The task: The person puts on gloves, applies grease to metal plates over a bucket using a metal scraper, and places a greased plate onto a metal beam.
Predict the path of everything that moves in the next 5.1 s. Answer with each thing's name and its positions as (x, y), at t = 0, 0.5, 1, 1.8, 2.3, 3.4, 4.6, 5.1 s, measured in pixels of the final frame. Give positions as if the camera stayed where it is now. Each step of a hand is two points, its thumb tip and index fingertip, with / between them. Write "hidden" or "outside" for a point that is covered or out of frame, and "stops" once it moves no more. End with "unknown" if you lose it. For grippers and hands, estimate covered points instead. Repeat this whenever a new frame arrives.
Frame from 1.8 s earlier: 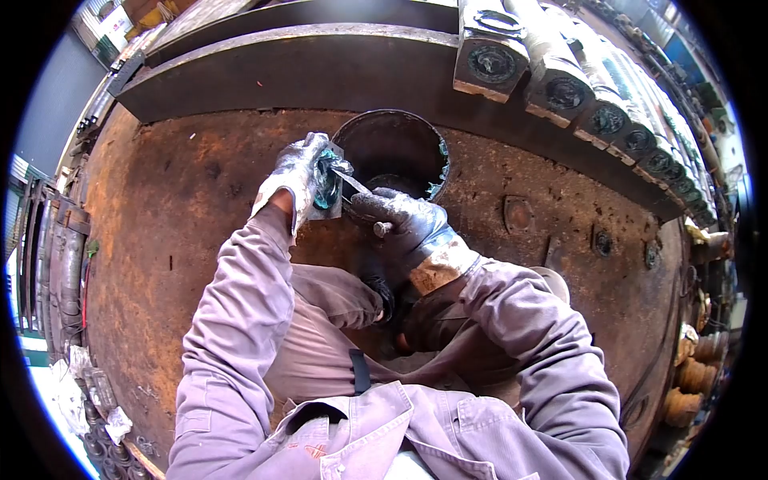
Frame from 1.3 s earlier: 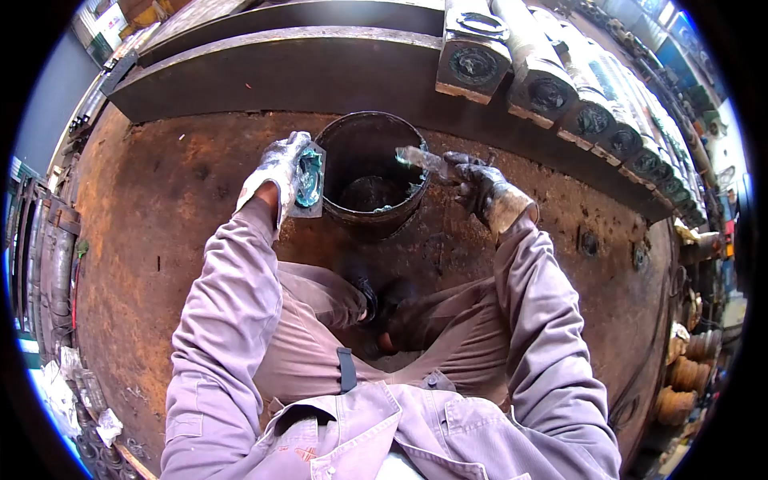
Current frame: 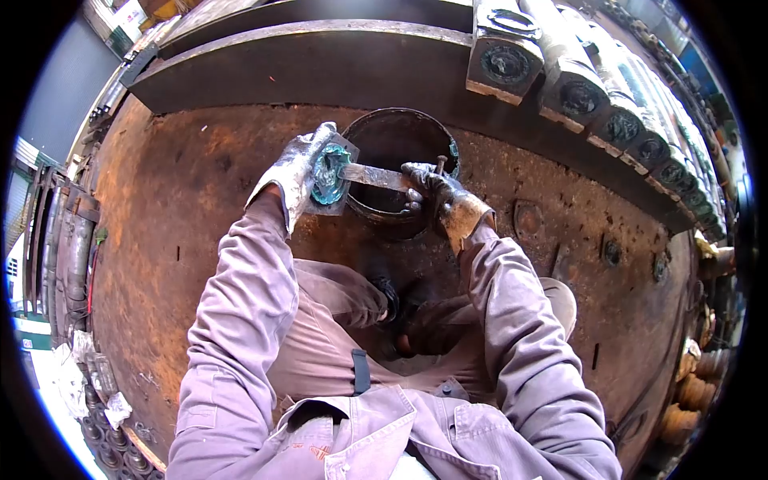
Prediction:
flat metal scraper: (384, 179) (384, 162) (354, 179) (442, 173) (470, 205) (367, 175) (342, 215) (368, 170)
left hand: (336, 124)/(342, 144) (331, 125)/(342, 140) (335, 123)/(341, 137) (348, 133)/(350, 143) (347, 134)/(351, 144) (332, 128)/(339, 140) (322, 126)/(331, 149) (317, 125)/(333, 143)
right hand: (412, 169)/(407, 165) (414, 155)/(407, 144) (376, 200)/(362, 195) (463, 189)/(456, 183) (504, 240)/(502, 232) (397, 197)/(388, 190) (365, 231)/(363, 218) (386, 210)/(389, 191)

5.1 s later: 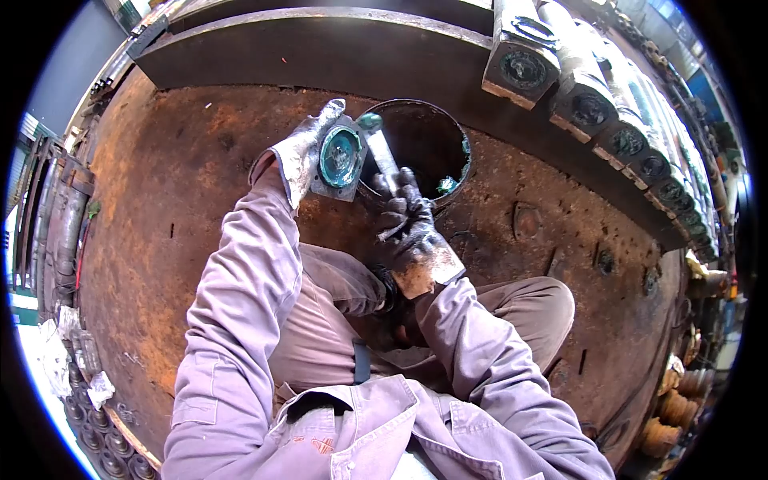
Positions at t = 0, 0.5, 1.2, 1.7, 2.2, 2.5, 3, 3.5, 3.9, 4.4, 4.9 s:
flat metal scraper: (384, 157) (450, 190) (411, 155) (380, 164) (380, 165) (369, 167) (376, 171) (359, 194) (370, 174) (376, 182) (367, 195)
left hand: (341, 105)/(353, 125) (355, 106)/(357, 129) (356, 107)/(358, 130) (364, 109)/(364, 129) (359, 108)/(358, 126) (359, 109)/(361, 130) (364, 111)/(364, 126) (359, 112)/(360, 127) (359, 114)/(361, 131) (359, 115)/(361, 129) (366, 116)/(368, 130)
right hand: (399, 198)/(402, 180) (460, 226)/(450, 209) (440, 184)/(430, 167) (400, 201)/(392, 186) (403, 205)/(396, 193) (385, 202)/(382, 189) (406, 201)/(392, 201) (397, 232)/(384, 232) (396, 214)/(383, 201) (406, 212)/(397, 209) (399, 219)/(394, 210)

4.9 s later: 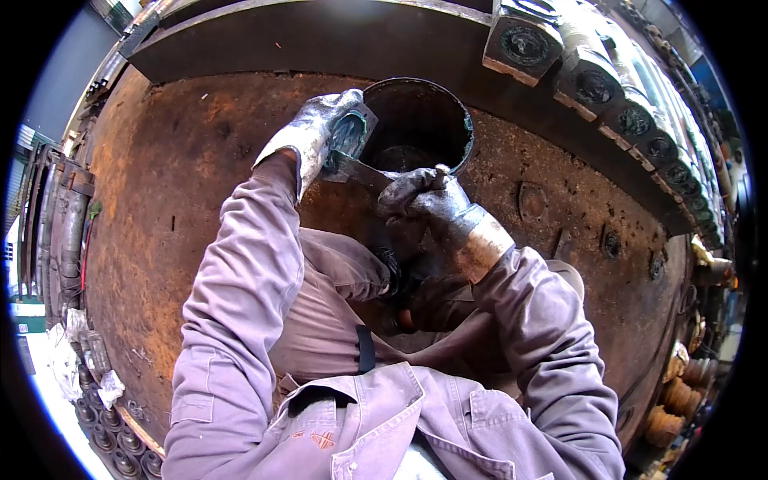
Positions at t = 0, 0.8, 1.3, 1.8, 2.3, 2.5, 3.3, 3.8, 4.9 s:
flat metal scraper: (367, 175) (388, 182) (374, 179) (497, 133) (502, 182) (507, 165) (499, 132) (407, 143) (409, 140)
left hand: (363, 93)/(366, 108) (354, 89)/(356, 105) (357, 92)/(362, 106) (359, 92)/(363, 107) (364, 88)/(367, 106) (363, 89)/(365, 108) (360, 93)/(362, 111) (369, 97)/(373, 110) (371, 114)/(375, 116)
right hand: (401, 200)/(396, 190) (422, 182)/(412, 178) (406, 200)/(403, 175) (523, 163)/(513, 152) (539, 205)/(515, 184) (543, 190)/(529, 175) (539, 145)/(529, 133) (441, 143)/(430, 131) (447, 137)/(437, 128)

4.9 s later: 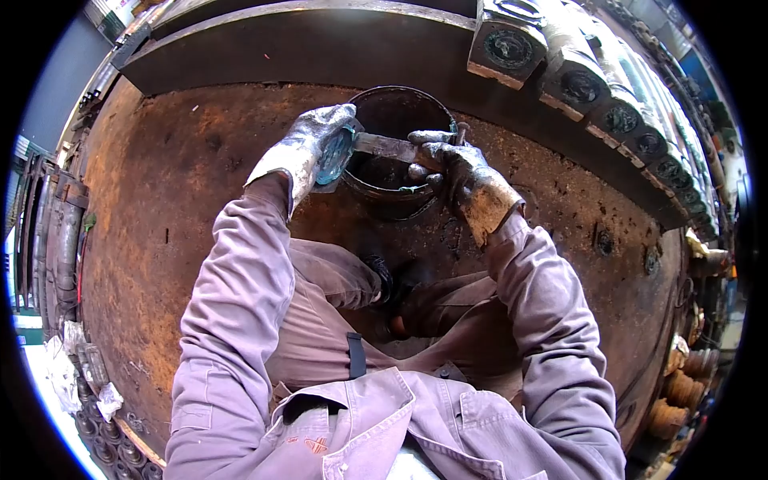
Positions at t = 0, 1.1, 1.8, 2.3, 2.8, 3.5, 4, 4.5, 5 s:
flat metal scraper: (392, 149) (360, 144) (365, 149) (346, 160) (391, 177) (468, 168) (499, 167) (376, 150) (370, 168)
left hand: (355, 125)/(359, 126) (330, 96)/(345, 114) (315, 105)/(338, 121) (305, 105)/(335, 111) (326, 99)/(339, 110) (338, 104)/(342, 111) (337, 104)/(342, 118) (330, 102)/(335, 117) (315, 102)/(328, 122)
right hand: (429, 145)/(420, 136) (393, 164)/(386, 144) (402, 177)/(394, 173) (381, 205)/(368, 196) (437, 201)/(429, 196) (503, 196)/(481, 176) (531, 187)/(520, 177) (403, 173)/(390, 172) (396, 195)/(383, 185)

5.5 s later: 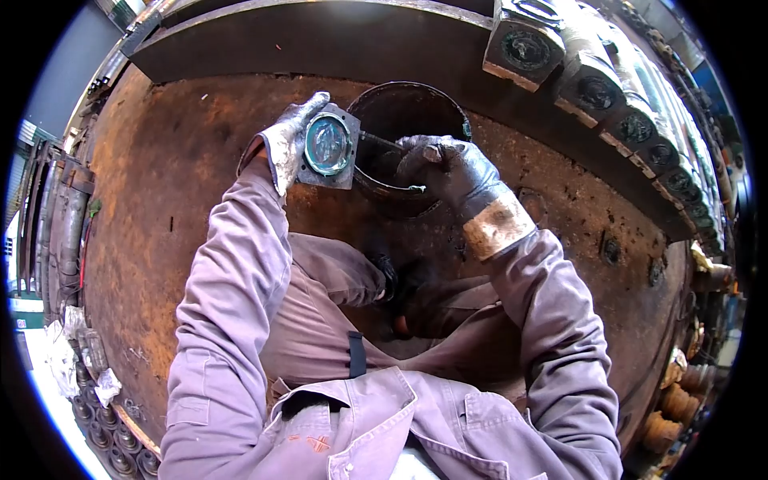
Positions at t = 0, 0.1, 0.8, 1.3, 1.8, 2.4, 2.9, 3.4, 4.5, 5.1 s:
flat metal scraper: (386, 144) (385, 147) (372, 175) (372, 181) (373, 155) (365, 174) (356, 179) (386, 171) (360, 129) (365, 120)
left hand: (324, 92)/(339, 113) (326, 91)/(339, 113) (331, 94)/(340, 113) (332, 92)/(340, 111) (334, 93)/(339, 110) (335, 92)/(340, 110) (335, 91)/(342, 111) (338, 92)/(347, 114) (352, 96)/(357, 108) (350, 100)/(354, 110)
right hand: (418, 172)/(405, 172) (417, 171)/(403, 172) (396, 200)/(386, 196) (400, 206)/(391, 194) (409, 182)/(402, 161) (397, 198)/(387, 186) (394, 200)/(383, 191) (413, 178)/(403, 168) (402, 121)/(385, 110) (385, 120)/(369, 113)

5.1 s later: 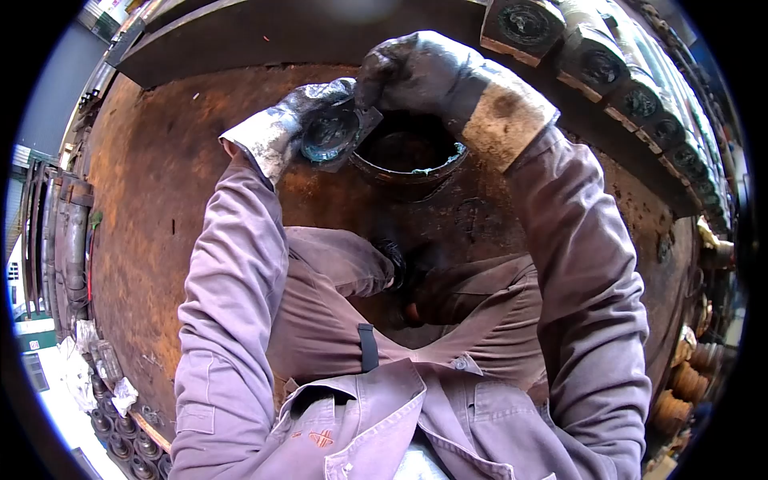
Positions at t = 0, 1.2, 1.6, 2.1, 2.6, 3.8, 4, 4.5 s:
flat metal scraper: (359, 106) (483, 136) (480, 126) (555, 180) (491, 133) (355, 161) (367, 161) (384, 149)
left hand: (342, 86)/(348, 96) (336, 93)/(341, 99) (340, 94)/(344, 98) (332, 100)/(337, 102) unknown
right hand: (381, 104)/(363, 97) (525, 152)/(514, 140) (514, 159)/(503, 147) (567, 189)/(561, 179) (529, 151)/(524, 140) (398, 185)/(383, 172) (405, 175)/(396, 160) (422, 163)/(413, 147)

